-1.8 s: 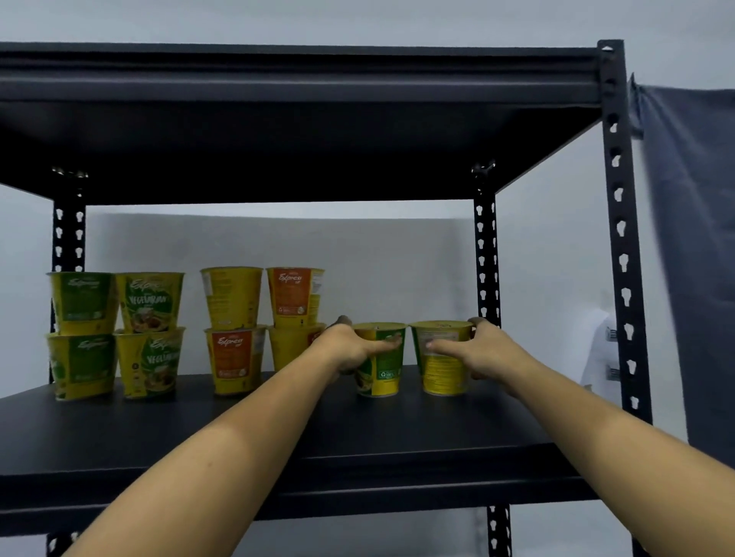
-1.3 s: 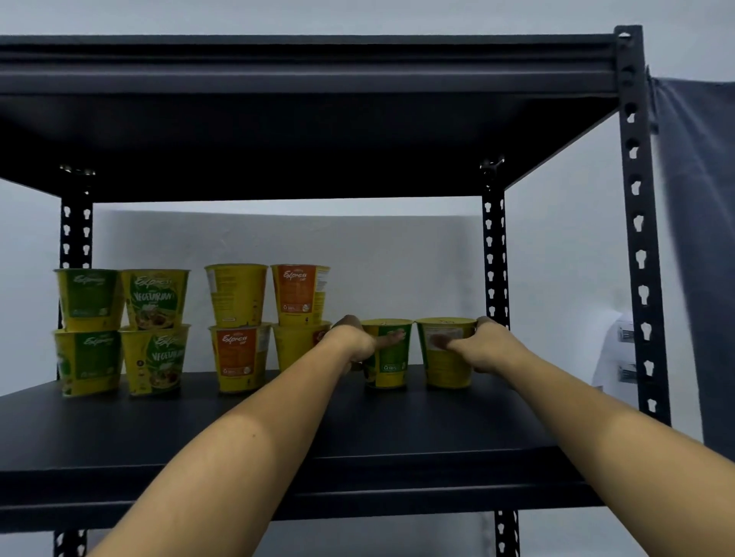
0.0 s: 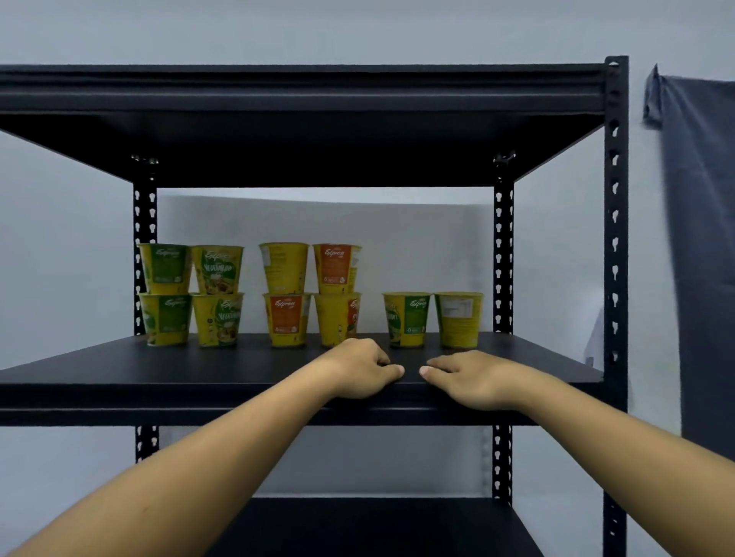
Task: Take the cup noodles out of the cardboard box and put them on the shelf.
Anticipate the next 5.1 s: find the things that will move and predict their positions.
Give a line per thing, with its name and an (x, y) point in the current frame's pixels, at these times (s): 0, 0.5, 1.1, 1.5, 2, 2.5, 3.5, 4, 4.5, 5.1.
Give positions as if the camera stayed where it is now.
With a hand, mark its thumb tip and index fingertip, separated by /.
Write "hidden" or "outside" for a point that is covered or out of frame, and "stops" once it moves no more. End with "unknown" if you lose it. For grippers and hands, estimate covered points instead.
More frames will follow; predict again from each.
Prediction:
left hand: (405, 365)/(394, 368) (358, 420)/(357, 392) outside unknown
right hand: (419, 363)/(423, 358) (380, 417)/(385, 376) outside unknown

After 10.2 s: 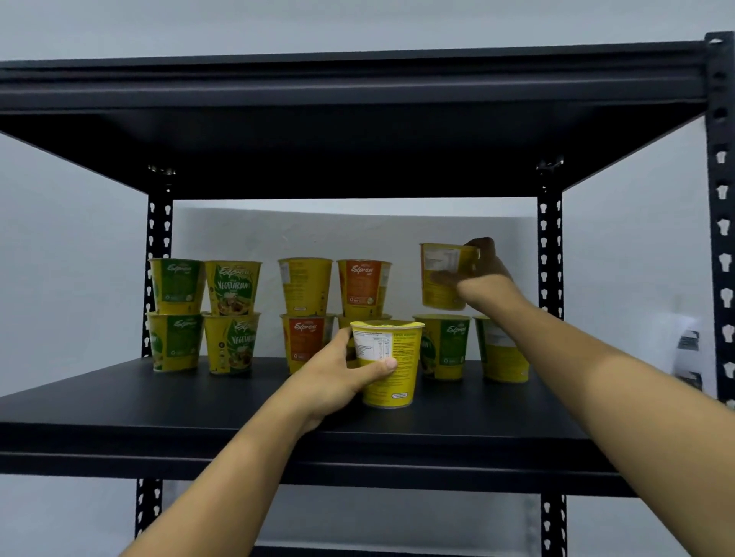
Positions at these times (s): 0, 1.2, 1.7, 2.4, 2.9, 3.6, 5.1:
yellow noodle cup with white label: (387, 363) (384, 362) (223, 371) (88, 363) (101, 358) (111, 354) hidden
left hand: (396, 358)/(376, 326) (381, 361)/(363, 326) (244, 371)/(220, 333) (84, 360)/(83, 332) (102, 355)/(100, 332) (111, 354)/(92, 359) unknown
right hand: (432, 279)/(459, 259) (394, 365)/(412, 323) (238, 373)/(268, 326) (127, 405)/(160, 390) (124, 408)/(155, 396) (129, 406)/(157, 397) unknown

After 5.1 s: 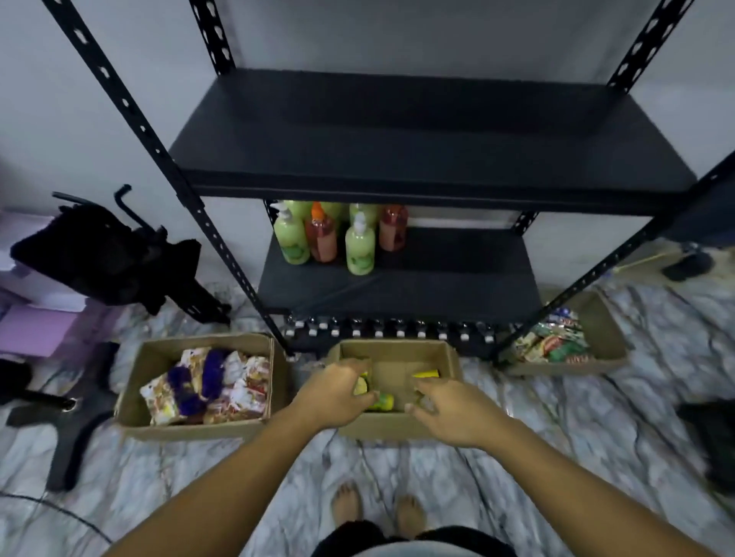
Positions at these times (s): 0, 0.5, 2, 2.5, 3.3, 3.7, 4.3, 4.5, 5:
green and yellow vegetarian noodle cup: (381, 402) (381, 402) (388, 396) (391, 391) (398, 395) (399, 397) (395, 391) (390, 382) (379, 305)
green and yellow vegetarian noodle cup: hidden (423, 382) (410, 399) (414, 401) (417, 402) (418, 399) (419, 392) (419, 383) (435, 313)
left hand: (378, 394)/(369, 367) (370, 408)/(363, 389) (385, 409)/(381, 381) (392, 404)/(383, 384) (400, 412)/(397, 379) (398, 413)/(400, 382) (399, 410)/(394, 377) (398, 402)/(389, 366) (390, 338)/(375, 269)
right hand: (408, 404)/(412, 383) (411, 408)/(417, 392) (412, 399)/(419, 390) (418, 406)/(407, 382) (414, 419)/(412, 391) (410, 412)/(418, 383) (411, 408)/(417, 377) (412, 399)/(419, 363) (421, 332)/(461, 279)

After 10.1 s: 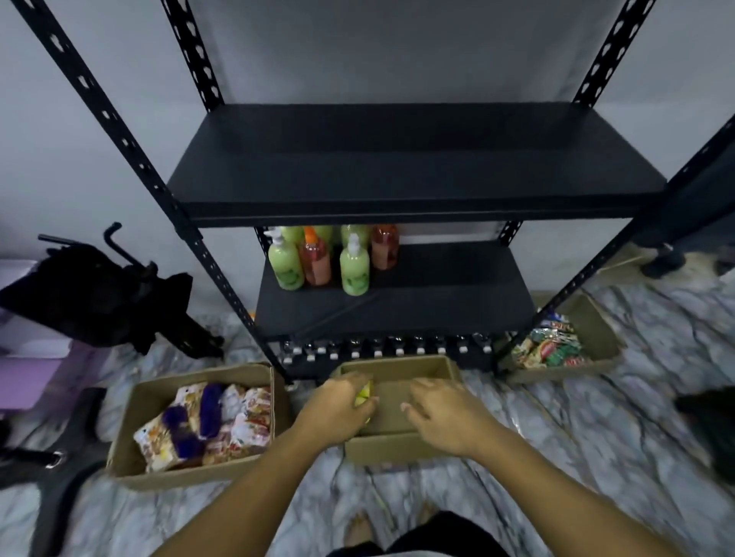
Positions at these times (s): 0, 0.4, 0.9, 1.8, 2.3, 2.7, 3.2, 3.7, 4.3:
yellow-lidded Express noodle cup: hidden (359, 407) (359, 407) (364, 412) (375, 417) (375, 418) (377, 420) (376, 416) (386, 346)
yellow and green Express noodle cup: hidden (427, 390) (427, 390) (419, 393) (404, 406) (404, 411) (399, 420) (403, 412) (441, 334)
left hand: (378, 399)/(371, 380) (373, 426)/(359, 416) (380, 408)/(369, 394) (375, 422)/(357, 398) (384, 431)/(370, 402) (384, 433)/(374, 402) (384, 436)/(374, 403) (387, 431)/(370, 402) (404, 373)/(379, 308)
right hand: (404, 404)/(409, 396) (408, 425)/(414, 405) (429, 395)/(433, 387) (421, 388)/(432, 397) (412, 423)/(412, 415) (406, 432)/(397, 398) (400, 440)/(393, 407) (400, 433)/(397, 399) (433, 363)/(454, 308)

